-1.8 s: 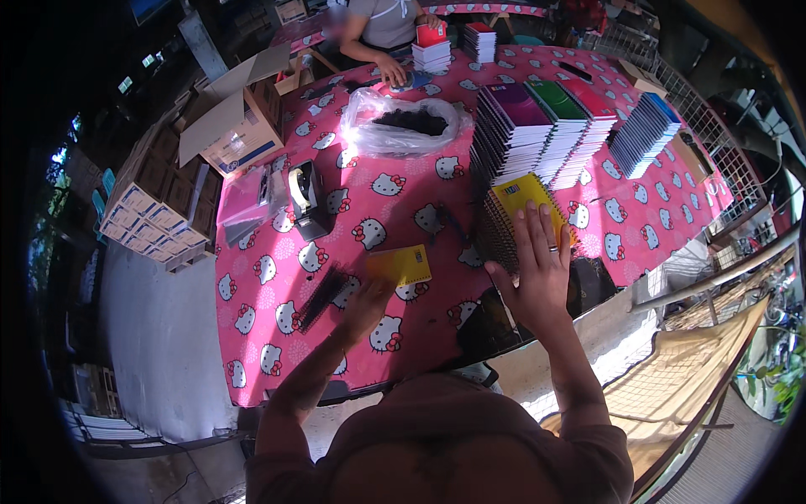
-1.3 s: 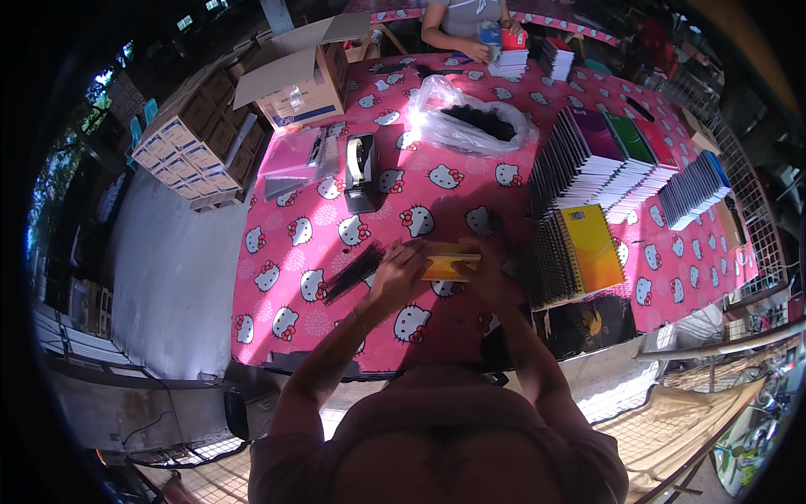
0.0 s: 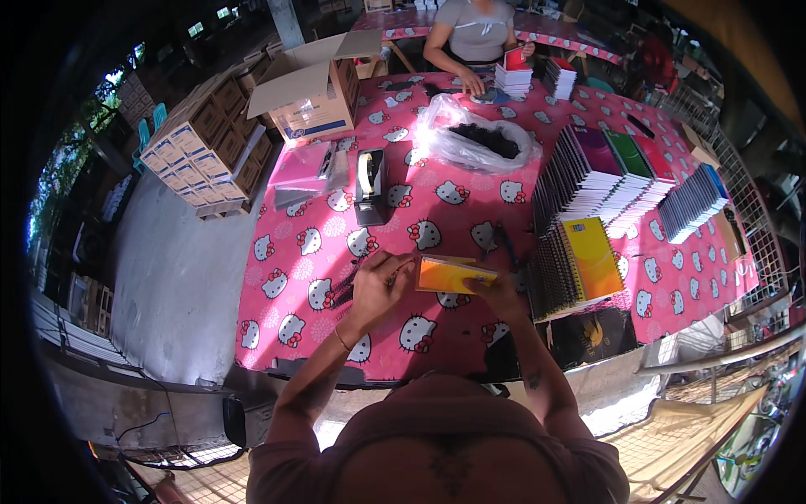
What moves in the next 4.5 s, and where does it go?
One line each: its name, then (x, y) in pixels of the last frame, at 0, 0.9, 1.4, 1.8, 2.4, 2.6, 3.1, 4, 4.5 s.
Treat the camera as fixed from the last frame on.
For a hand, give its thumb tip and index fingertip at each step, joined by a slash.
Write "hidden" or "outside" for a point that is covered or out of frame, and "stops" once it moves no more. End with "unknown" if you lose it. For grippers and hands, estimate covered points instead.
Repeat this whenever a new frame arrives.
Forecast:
yellow-orange notebook: (453, 277) (462, 280) (463, 278) (460, 273) (463, 269) (467, 260) (483, 272) (514, 310) (593, 256)
black spiral coil: (380, 271) (386, 259) (403, 245) (429, 239) (458, 249) (469, 243) (474, 255) (525, 302) (573, 259)
left hand: (404, 267)/(409, 257) (447, 283)/(421, 232) (453, 294)/(436, 241) (468, 309)/(456, 251) (488, 325)/(484, 261) (492, 339)/(494, 276) (494, 287)/(503, 267) (533, 312)/(551, 304) (562, 269)/(582, 269)
right hand: (465, 283)/(462, 267) (468, 284)/(468, 267) (464, 280)/(462, 265) (465, 286)/(461, 275) (474, 280)/(471, 266) (481, 271)/(480, 265) (485, 285)/(487, 268) (563, 325)/(566, 318) (589, 299)/(620, 269)

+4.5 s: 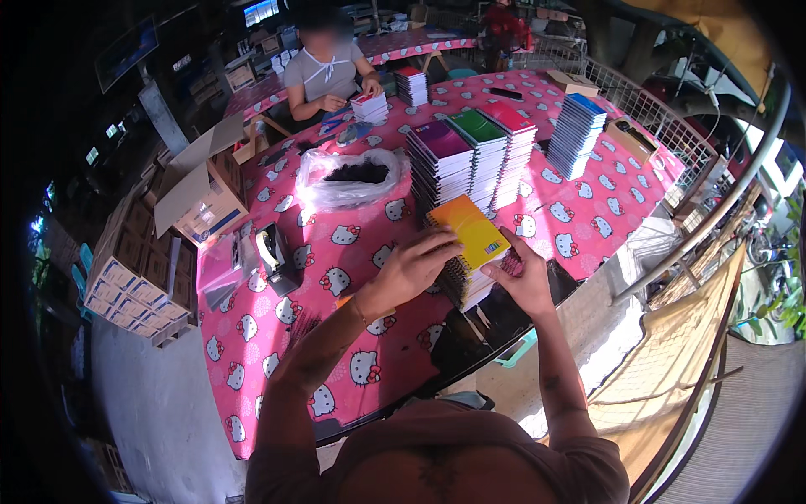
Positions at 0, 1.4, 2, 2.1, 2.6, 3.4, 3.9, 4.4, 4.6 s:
black spiral coil: hidden (289, 332) (302, 324) (298, 324) (291, 321) (296, 301) (289, 296) (299, 296) (301, 287)
left hand: (444, 257)/(460, 248) (291, 323)/(285, 320) (325, 311)/(323, 303) (322, 309)/(320, 302) (329, 318)/(322, 305) (359, 313)/(320, 276) (334, 292)/(309, 258) (355, 308)/(326, 268) (371, 324)/(327, 283)
right hand: (486, 270)/(504, 229) (375, 300)/(374, 289) (377, 302)/(371, 291) (380, 304)/(373, 293) (385, 306)/(377, 294) (372, 305)/(366, 290) (366, 310)/(356, 295) stops

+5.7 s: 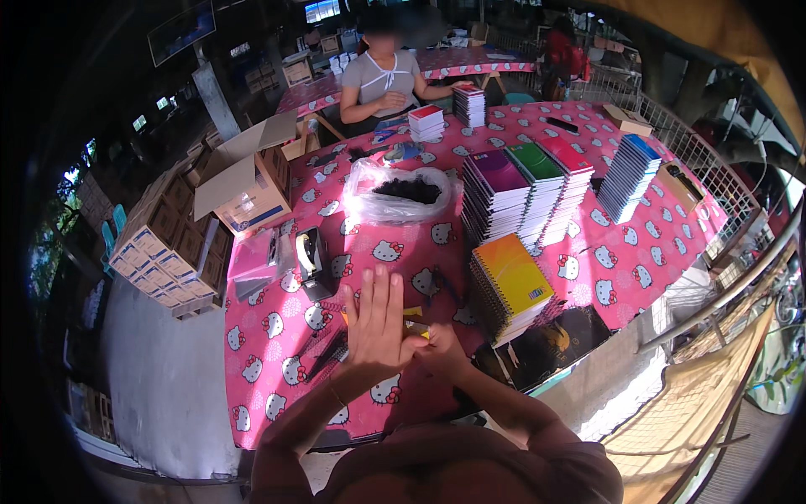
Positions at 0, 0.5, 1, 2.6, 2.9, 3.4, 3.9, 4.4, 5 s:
yellow-orange notebook: (405, 329) (409, 325) (420, 330) (510, 275) stops
yellow-orange notebook: (408, 312) hidden hidden (395, 329) (405, 330) (409, 335) (410, 331) (411, 333) (402, 336)
black spiral coil: (361, 312) (394, 309) (408, 316) (489, 283) stops
black spiral coil: hidden hidden hidden hidden hidden (314, 332) (336, 340) (328, 330) (324, 317)
left hand: (429, 335)/(394, 276) (451, 361)/(431, 299) (423, 326)/(424, 310) (389, 348)/(395, 334) (396, 335)/(398, 321) (326, 327)/(321, 322) (357, 332)/(356, 327) (366, 333)/(360, 320) (363, 321)/(343, 294)
right hand: (405, 336)/(398, 326) (426, 333)/(424, 331) (440, 331)/(438, 312) (443, 355)/(437, 333) (416, 331)/(417, 306) (412, 328)/(408, 316) (416, 330)/(410, 319) (416, 334)/(411, 322) (410, 331)/(407, 319)

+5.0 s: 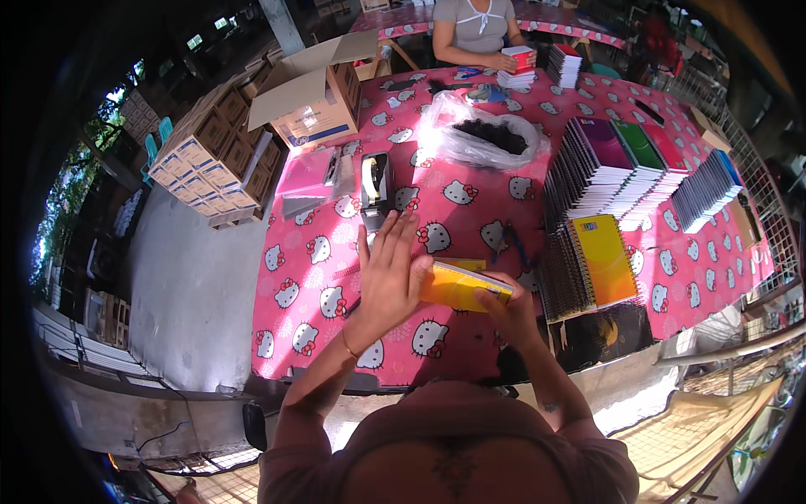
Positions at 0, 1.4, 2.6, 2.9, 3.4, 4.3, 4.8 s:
yellow-orange notebook: (461, 289) (463, 302) (463, 291) (464, 283) (459, 283) (480, 294) (569, 255)
black spiral coil: (389, 257) (413, 274) (414, 260) (441, 258) (446, 257) (474, 282) (564, 267)
left hand: (433, 269)/(417, 234) (478, 315)/(446, 247) (486, 311)/(455, 242) (494, 313)/(476, 256) (510, 328)/(492, 257) (493, 298)/(496, 279) (551, 282)/(575, 267)
right hand: (479, 290)/(478, 275) (472, 303)/(467, 289) (472, 301)/(463, 284) (478, 299)/(471, 283) (481, 298)/(475, 288) (529, 301)/(523, 286) (608, 301)/(644, 269)

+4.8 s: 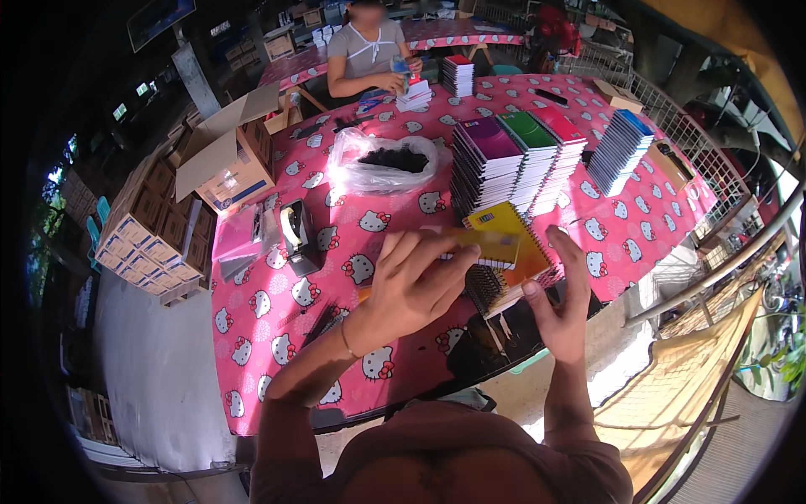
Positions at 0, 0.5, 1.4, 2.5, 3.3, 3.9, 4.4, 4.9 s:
yellow-orange notebook: (469, 248) (511, 243) stops
yellow-orange notebook: (387, 286) (387, 286) (389, 304) (396, 310) (396, 302) (394, 315) (389, 320) (386, 302)
black spiral coil: (463, 260) (489, 252) stops
black spiral coil: hidden hidden (306, 307) (321, 315) (327, 275) (323, 306) (330, 309) (358, 292)
left hand: (457, 276)/(472, 257) (464, 279)/(471, 263) (318, 297)/(317, 285) (350, 316)/(346, 298) (391, 336)/(348, 288) (397, 323)/(345, 269) (408, 337)/(360, 277) (421, 328)/(387, 269)
right hand: (521, 280)/(547, 240) (542, 287)/(563, 251) (402, 301)/(402, 290) (416, 311)/(404, 298) (413, 309)/(404, 288) (405, 317)/(397, 298) (393, 326)/(383, 305) (398, 321)/(383, 303)

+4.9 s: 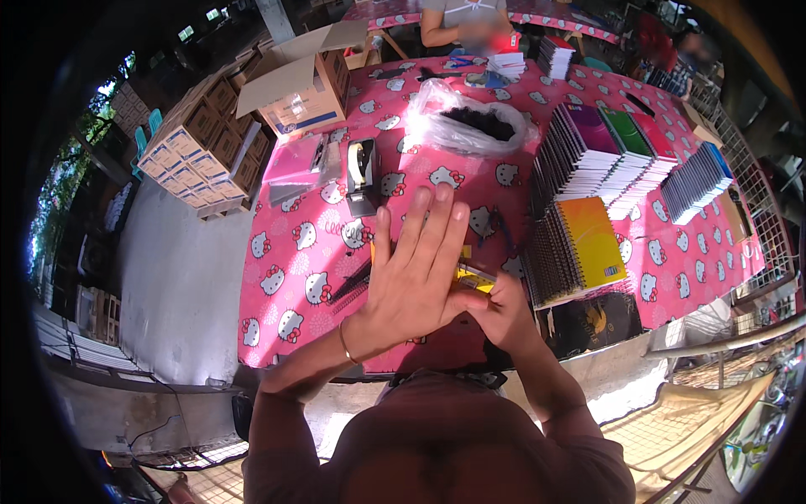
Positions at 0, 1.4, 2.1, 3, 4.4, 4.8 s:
yellow-orange notebook: (448, 271) (459, 305) (461, 321) (602, 231) (596, 238) (596, 238)
yellow-orange notebook: (440, 256) (440, 256) (440, 256) (440, 256) (443, 267) (445, 289)
black spiral coil: (422, 255) (454, 298) (467, 312) (628, 224) (574, 242) (574, 242)
left hand: (481, 309)/(462, 236) (444, 308)/(461, 290) (474, 322)/(493, 308) (595, 204)/(601, 186) (442, 276)/(455, 258) (365, 267)/(362, 261)
right hand: (456, 295)/(444, 271) (475, 319)/(480, 298) (516, 334)/(511, 321) (605, 224)/(613, 190) (467, 281)/(473, 258) (454, 294)/(456, 284)

